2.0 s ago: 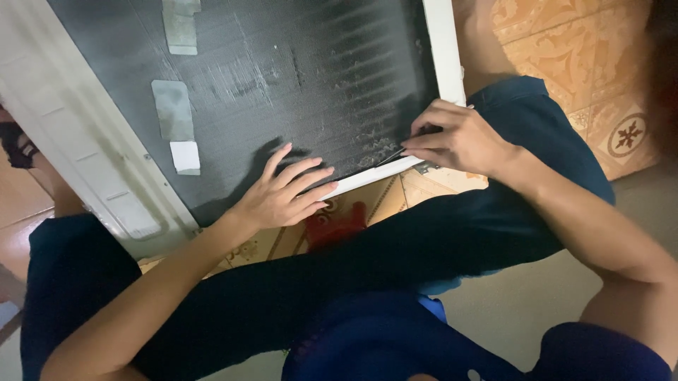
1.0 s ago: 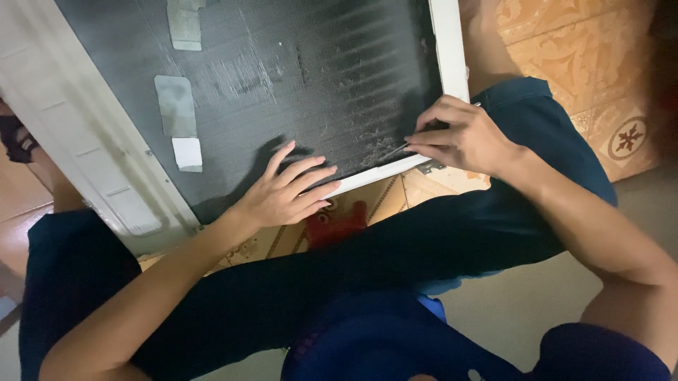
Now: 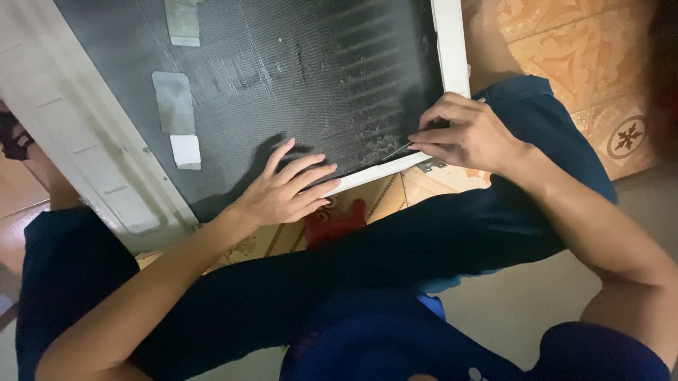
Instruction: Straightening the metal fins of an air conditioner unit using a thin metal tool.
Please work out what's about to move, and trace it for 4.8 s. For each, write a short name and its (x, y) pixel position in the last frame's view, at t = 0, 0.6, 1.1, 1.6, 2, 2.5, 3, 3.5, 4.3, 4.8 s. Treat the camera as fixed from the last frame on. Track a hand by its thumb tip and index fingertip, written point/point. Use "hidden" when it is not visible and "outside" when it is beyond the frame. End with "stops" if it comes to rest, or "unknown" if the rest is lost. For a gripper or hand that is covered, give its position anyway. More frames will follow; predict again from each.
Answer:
thin metal tweezers: (417, 139) (417, 138) (417, 139) (417, 139) (421, 135) (414, 138) (412, 139) (410, 142) (403, 147) (399, 152)
left hand: (327, 194)/(339, 181) (327, 194)/(340, 181) (328, 195)/(339, 181) (328, 195)/(340, 181) (343, 189)/(348, 174) (320, 207)/(326, 198) (274, 245)/(276, 235) (270, 230)/(268, 221) stops
right hand: (414, 145)/(415, 140) (416, 142)/(415, 140) (416, 144)/(416, 141) (416, 142)/(416, 141) (416, 138)/(420, 136) (411, 142)/(412, 139) (409, 142)/(413, 139) (404, 147)/(408, 144) (399, 150)/(402, 148) (396, 156)/(398, 155)

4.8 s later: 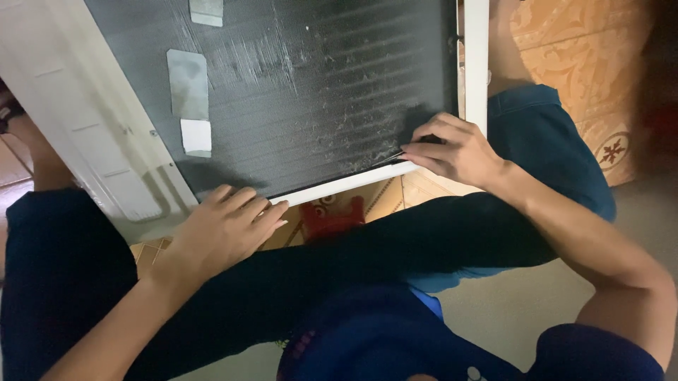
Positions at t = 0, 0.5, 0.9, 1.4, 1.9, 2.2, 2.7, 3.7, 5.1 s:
thin metal tweezers: (411, 149) (408, 152) (405, 155) (402, 154) (397, 155) (397, 144) (394, 145) (495, 76) (495, 75)
left hand: (279, 223)/(278, 212) (280, 224)/(279, 212) (281, 223)/(279, 213) (282, 225)/(279, 214) (282, 223)/(279, 213) (282, 223)/(275, 213) (282, 223)/(274, 215) (399, 163)/(414, 132) (389, 155)/(398, 145)
right hand: (408, 153)/(409, 152) (404, 154)/(405, 153) (401, 159)/(401, 158) (398, 160)/(398, 158) (392, 159)/(390, 158) (394, 148)/(394, 147) (391, 149)/(391, 148) (490, 80)/(503, 66) (492, 80)/(502, 66)

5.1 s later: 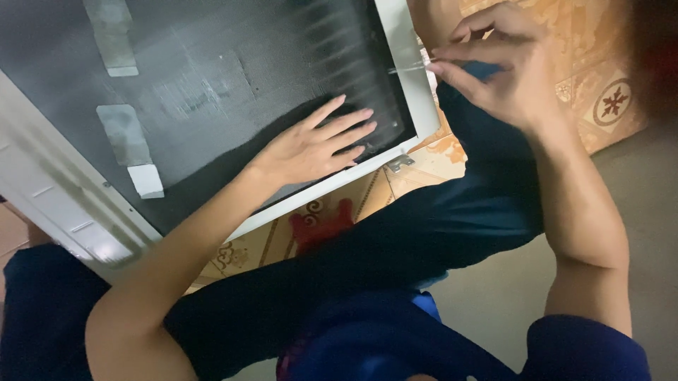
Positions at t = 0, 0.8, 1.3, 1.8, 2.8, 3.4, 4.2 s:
thin metal tweezers: (434, 64) (435, 76) (436, 77) (435, 79) (425, 97) (398, 118) (397, 118)
left hand: (353, 161)/(362, 149) (377, 149)/(367, 143) (345, 146)/(342, 142) (363, 153)/(368, 146) (361, 155)/(361, 135) (340, 153)/(332, 152) (356, 152)/(344, 141)
right hand: (432, 69)/(439, 53) (433, 80)/(437, 65) (434, 81)/(436, 67) (433, 83)/(435, 70) (428, 99)/(425, 87) (400, 122)/(396, 115) (400, 120)/(396, 113)

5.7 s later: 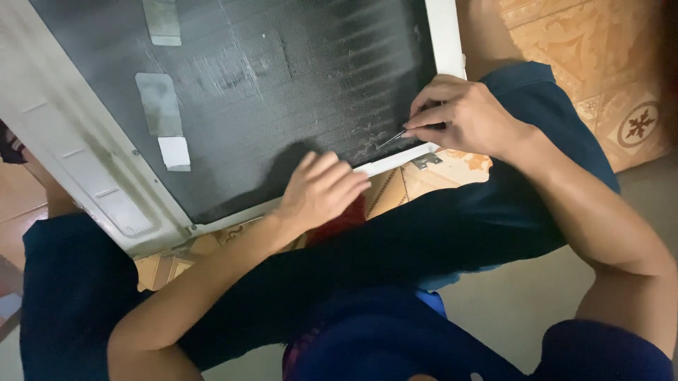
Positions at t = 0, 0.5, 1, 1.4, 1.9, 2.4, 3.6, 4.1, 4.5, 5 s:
thin metal tweezers: (413, 128) (412, 128) (421, 121) (422, 129) (425, 120) (428, 122) (406, 125) (407, 125) (409, 128) (410, 139)
left hand: (369, 182)/(364, 174) (375, 150)/(373, 145) (371, 209)/(366, 201) (352, 154)/(348, 156) (383, 140)/(371, 131) (380, 136)/(375, 134) (363, 210)/(351, 209) (364, 211)/(353, 209) (365, 189)/(362, 182) (373, 161)/(373, 148)
right hand: (411, 131)/(409, 126) (408, 133)/(406, 128) (422, 126)/(421, 114) (426, 138)/(416, 121) (435, 129)/(428, 111) (438, 124)/(429, 111) (401, 135)/(398, 125) (408, 133)/(403, 125) (410, 133)/(403, 128) (406, 139)/(403, 136)

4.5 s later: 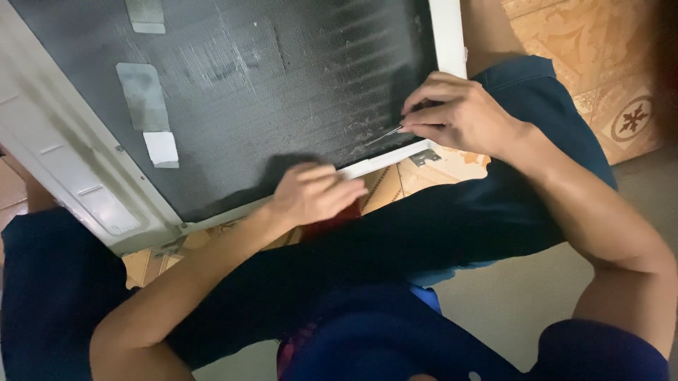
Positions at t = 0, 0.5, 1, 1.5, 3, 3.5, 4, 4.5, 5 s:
thin metal tweezers: (409, 125) (410, 137) (415, 121) (406, 153) (413, 121) (406, 127) (403, 136) stops
left hand: (362, 187)/(359, 180) (372, 159)/(372, 146) (358, 206)/(340, 209) (381, 167)/(372, 143) (335, 121)/(334, 114) (362, 142)/(363, 129) (360, 140)/(363, 136) (357, 139)/(360, 135) (361, 134)/(363, 128)
right hand: (410, 131)/(403, 125) (407, 137)/(404, 133) (419, 125)/(415, 120) (396, 156)/(393, 158) (405, 130)/(409, 126) (404, 134)/(406, 132) (395, 152)/(386, 152) (398, 145)/(380, 146) (389, 147)/(380, 149)

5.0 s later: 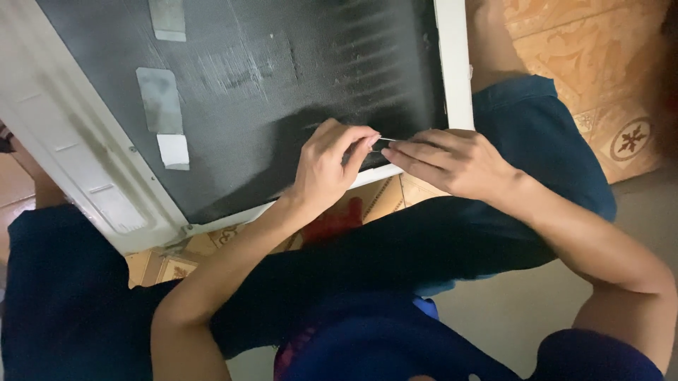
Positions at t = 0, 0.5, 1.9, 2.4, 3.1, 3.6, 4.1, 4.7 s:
thin metal tweezers: (415, 143) (438, 133) (421, 148) (414, 146) (416, 144) (423, 137) (417, 147) (420, 142)
left hand: (374, 139)/(376, 133) (352, 120)/(351, 113) (353, 178)/(353, 160) (365, 170)/(364, 160) (361, 166)/(365, 159) (355, 154)/(355, 148) (357, 159)/(363, 150) (357, 157)/(363, 158)
right hand: (401, 154)/(391, 155) (408, 158)/(403, 145) (388, 161)/(387, 150) (388, 164)/(383, 151) (391, 162)/(386, 155) (391, 152)/(390, 147) (391, 156)/(381, 143) (386, 156)/(381, 150)

